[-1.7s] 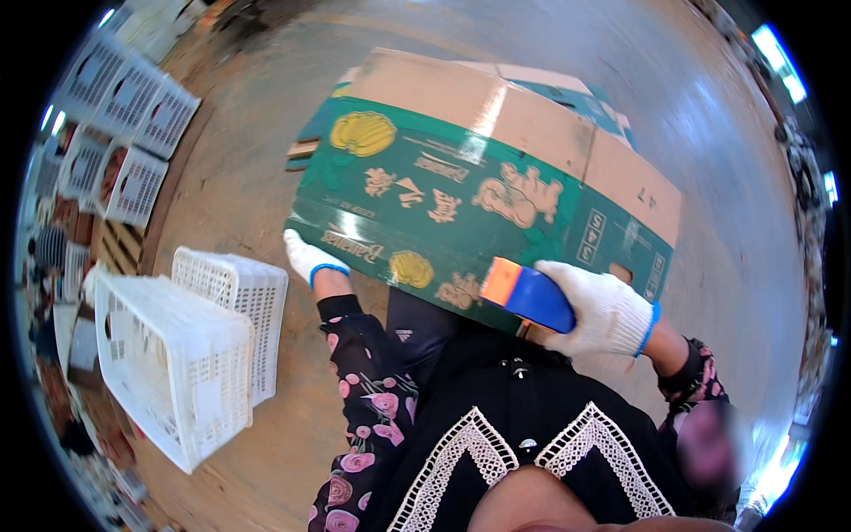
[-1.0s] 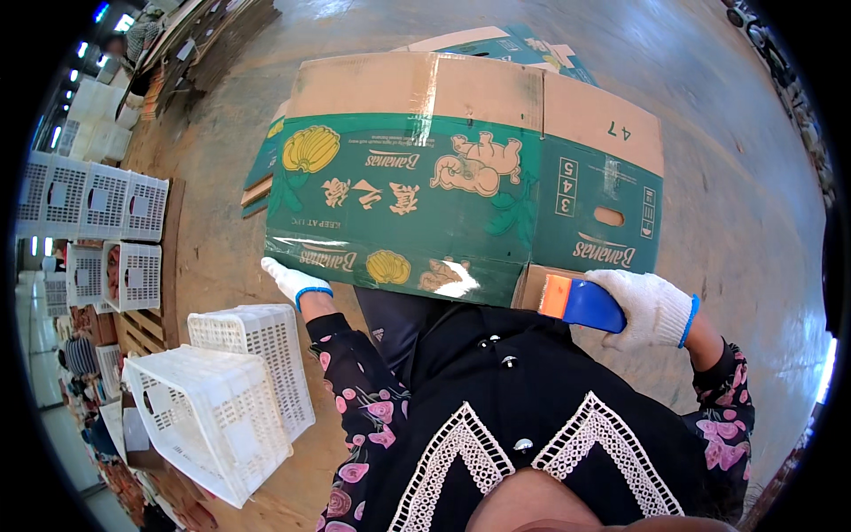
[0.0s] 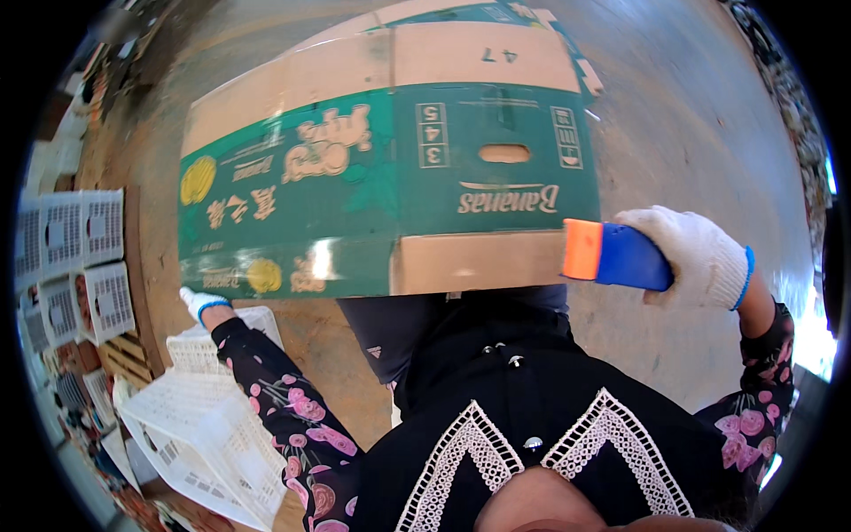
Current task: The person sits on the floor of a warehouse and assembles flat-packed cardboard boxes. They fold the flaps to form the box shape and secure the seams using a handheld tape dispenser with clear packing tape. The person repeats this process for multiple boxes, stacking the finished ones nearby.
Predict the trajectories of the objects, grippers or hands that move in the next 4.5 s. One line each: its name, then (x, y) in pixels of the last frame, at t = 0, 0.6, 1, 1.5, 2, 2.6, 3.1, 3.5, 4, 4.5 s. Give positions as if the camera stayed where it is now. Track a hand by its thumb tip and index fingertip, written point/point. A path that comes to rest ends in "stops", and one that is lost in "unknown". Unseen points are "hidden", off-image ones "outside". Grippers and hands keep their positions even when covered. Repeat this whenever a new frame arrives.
green banana cardboard box: (392, 166) (386, 168) (417, 156) (424, 125) (458, 145) (411, 141) (368, 150) (336, 149) (367, 148) (362, 152)
blue and orange tape dispenser: (616, 255) (642, 243) (615, 244) (621, 238) (625, 246) (651, 203) (673, 161) (485, 92) (491, 93) (498, 101)
left hand: (179, 281)/(195, 265) (175, 290)/(188, 282) (289, 229)/(259, 211) (595, 209)/(576, 206) (595, 209)/(569, 203) (629, 220)/(607, 218) (575, 278)/(565, 273) (571, 262)/(578, 244) (194, 238)/(189, 245) (335, 26)/(324, 23)
right hand: (652, 291)/(624, 220) (666, 272)/(651, 225) (639, 267)/(625, 224) (638, 260)/(631, 225) (647, 267)/(635, 227) (607, 242)/(610, 219) (697, 173)/(688, 145) (530, 87)/(496, 81) (536, 85)/(503, 77) (544, 98)/(511, 87)

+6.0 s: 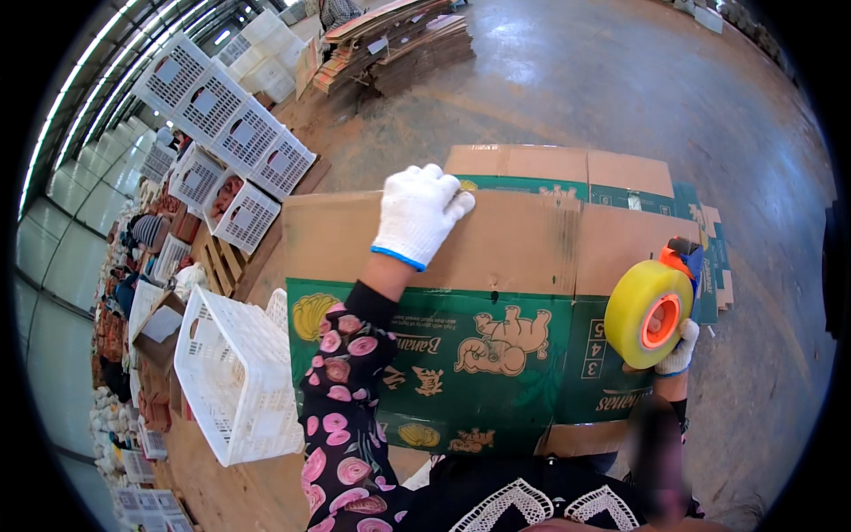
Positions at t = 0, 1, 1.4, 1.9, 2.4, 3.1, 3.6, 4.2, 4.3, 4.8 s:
green banana cardboard box: (485, 319) (626, 208) (599, 224) (616, 228) (572, 253) (578, 249) (586, 234) (565, 237) (566, 238) (550, 248)
blue and orange tape dispenser: (656, 306) (720, 297) (630, 314) (604, 330) (659, 390) (624, 373) (643, 392) (684, 274) (675, 280) (663, 217)
left hand: (468, 198)/(451, 192) (538, 147)/(531, 126) (588, 259)/(590, 243) (559, 234)/(607, 216) (353, 126)/(342, 112) (396, 215)/(393, 207) (420, 174)/(401, 155) (473, 219)/(480, 196) (457, 263)/(485, 232) (461, 271)/(493, 242)
right hand: (681, 323)/(666, 295) (741, 350)/(741, 268) (664, 337)/(643, 282) (645, 337)/(621, 298) (687, 412)/(682, 359) (653, 398)/(646, 347) (659, 435)/(663, 356) (695, 287)/(695, 243) (681, 288)/(688, 256) (681, 234)/(676, 189)

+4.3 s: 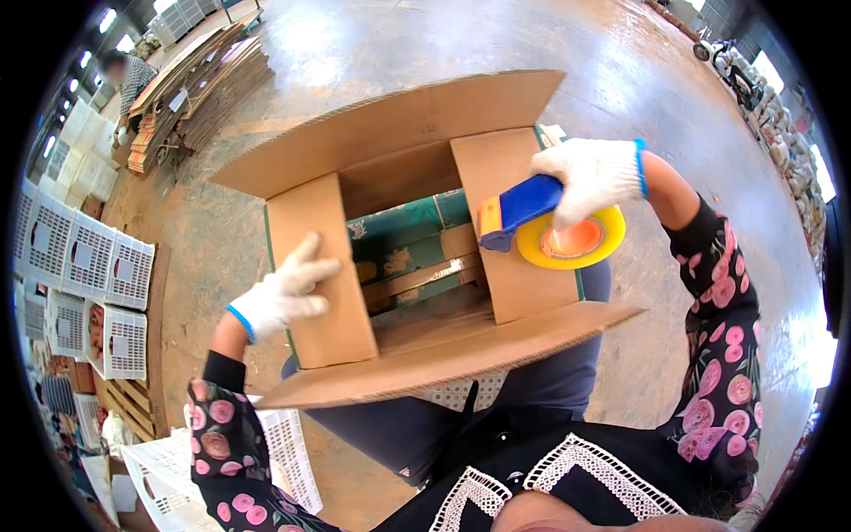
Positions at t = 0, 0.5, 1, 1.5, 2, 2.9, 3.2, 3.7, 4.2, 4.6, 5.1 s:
green banana cardboard box: (419, 239) (407, 251) (411, 240) (369, 242) (339, 255) (353, 254) (349, 259) (338, 275) stops
blue and orange tape dispenser: (552, 219) (516, 167) (488, 13) (452, 144) (465, 143) (455, 146) (328, 188) (293, 238) (294, 237) (288, 239) (329, 213)
left hand: (322, 308)/(333, 263) (330, 310)/(346, 267) (326, 302)/(342, 260) (247, 284)/(254, 261) (220, 330)/(238, 269) (293, 277)/(268, 245) (291, 276)/(280, 247) (236, 265)/(265, 249) (261, 247)/(284, 252) (265, 245)/(285, 248) (226, 268)/(236, 272)
right hand: (564, 226)/(555, 189) (545, 177)/(521, 132) outside (446, 136)/(451, 106) (462, 122)/(461, 108) (460, 128)/(454, 110) (340, 192)/(330, 144) (308, 258)/(301, 209) (314, 253)/(293, 205) (308, 256)/(290, 209) (354, 235)/(334, 177)

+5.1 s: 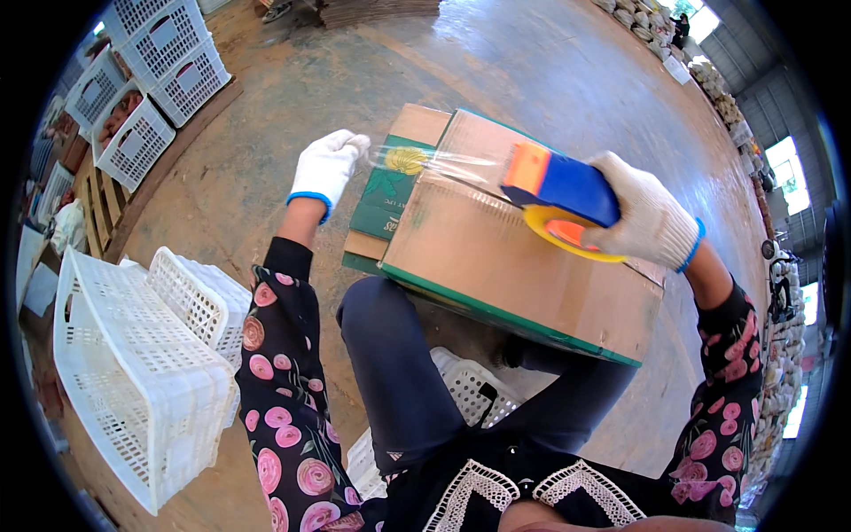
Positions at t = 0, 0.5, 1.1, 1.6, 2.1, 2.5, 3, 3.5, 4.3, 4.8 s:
green banana cardboard box: (525, 239) (520, 237) (568, 249) (570, 273) (576, 264) (604, 283) (673, 330) (658, 314) (646, 295) (599, 263)
blue and orange tape dispenser: (565, 197) (577, 207) (584, 207) (631, 255) (682, 329) (664, 327) (653, 307) (651, 303) (653, 302) (637, 298)
left hand: (359, 143)/(364, 154) (418, 181)/(420, 187) (450, 141)/(461, 125) (460, 182)/(463, 155) (441, 173)/(439, 143) (492, 176)/(487, 139) (668, 328)/(659, 318) (660, 322)/(653, 313) (663, 320)/(657, 313) (653, 310)/(637, 298)
right hand: (579, 232)/(589, 176) (594, 242)/(598, 183) (593, 237)/(609, 194) (642, 289)/(646, 239) (686, 358)/(695, 325) (671, 348)/(676, 321) (660, 330)/(660, 307) (659, 325)/(658, 302) (658, 313)/(657, 299) (638, 314)/(641, 304)

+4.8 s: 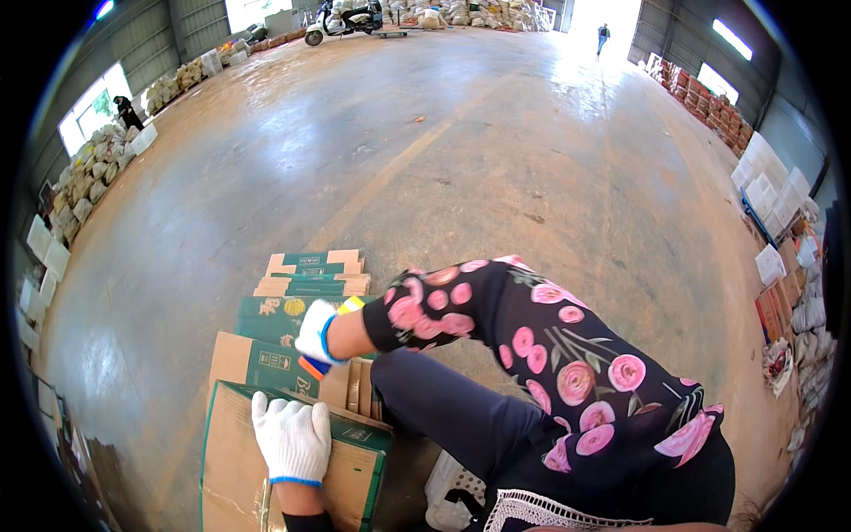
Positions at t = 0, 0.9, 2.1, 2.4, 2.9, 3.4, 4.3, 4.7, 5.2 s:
green banana cardboard box: (293, 465) (277, 476) (317, 480) (333, 469) (333, 469) (333, 469) (321, 462) (304, 486) (299, 473)
blue and orange tape dispenser: (319, 356) (365, 488) (318, 407) (272, 451) (240, 516) (266, 394) (283, 357) (299, 360) (331, 326)
left hand: (320, 405)/(312, 421) (185, 406)/(169, 386) outside (240, 529)/(270, 508) outside outside (231, 478)/(241, 470) (185, 479)/(180, 467) (266, 439)/(234, 416)
right hand: (337, 353)/(326, 344) (376, 477)/(354, 468) (336, 398)/(285, 381) (316, 451)/(246, 430) (275, 507)/(215, 496) (297, 391)/(238, 371) (313, 363)/(270, 334) (328, 363)/(284, 336) (359, 329)/(323, 307)

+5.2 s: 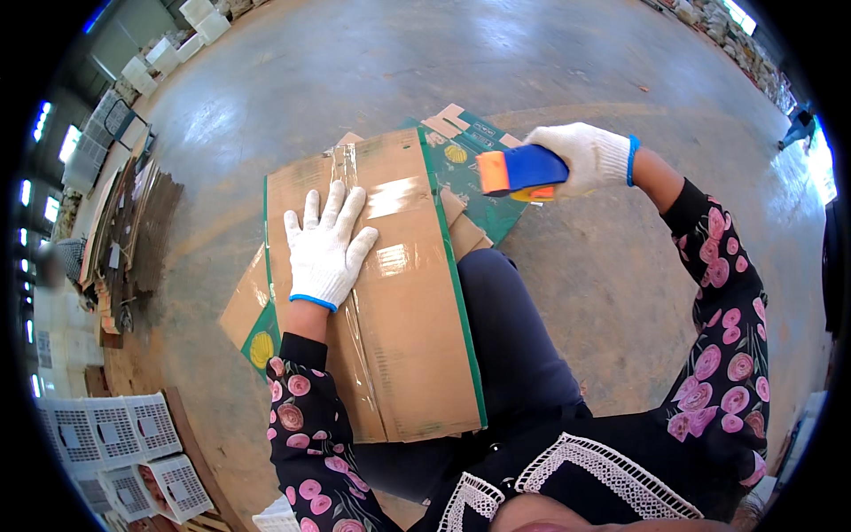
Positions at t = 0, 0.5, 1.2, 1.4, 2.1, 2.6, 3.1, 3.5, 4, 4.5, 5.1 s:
green banana cardboard box: (372, 286) (378, 284) (376, 299) (376, 299) (376, 299) (376, 299) (395, 291) (384, 290) (370, 295) (345, 297) (345, 294)
blue and orange tape dispenser: (524, 173) (516, 205) (518, 253) (475, 293) (541, 303) (543, 303) (580, 320) (558, 309) (527, 330) (501, 313) (531, 319)
left hand: (370, 233)/(355, 192) (370, 228)/(351, 189) (407, 250)/(436, 264) (387, 306)/(408, 308) (303, 341)/(311, 341) (293, 310)/(277, 281) (451, 362)/(439, 315) (451, 374)/(427, 314) (406, 344)/(383, 302) (439, 303)/(437, 280) (443, 329)/(430, 303)
right hand: (549, 194)/(529, 152) (516, 217)/(502, 198) (557, 293)/(514, 207) (530, 324)/(469, 248) (576, 330)/(542, 274) (578, 327)/(544, 273) (614, 343)/(584, 294) (600, 327)/(572, 284) (562, 345)/(534, 304) (539, 327)/(502, 280) (576, 334)/(531, 282)

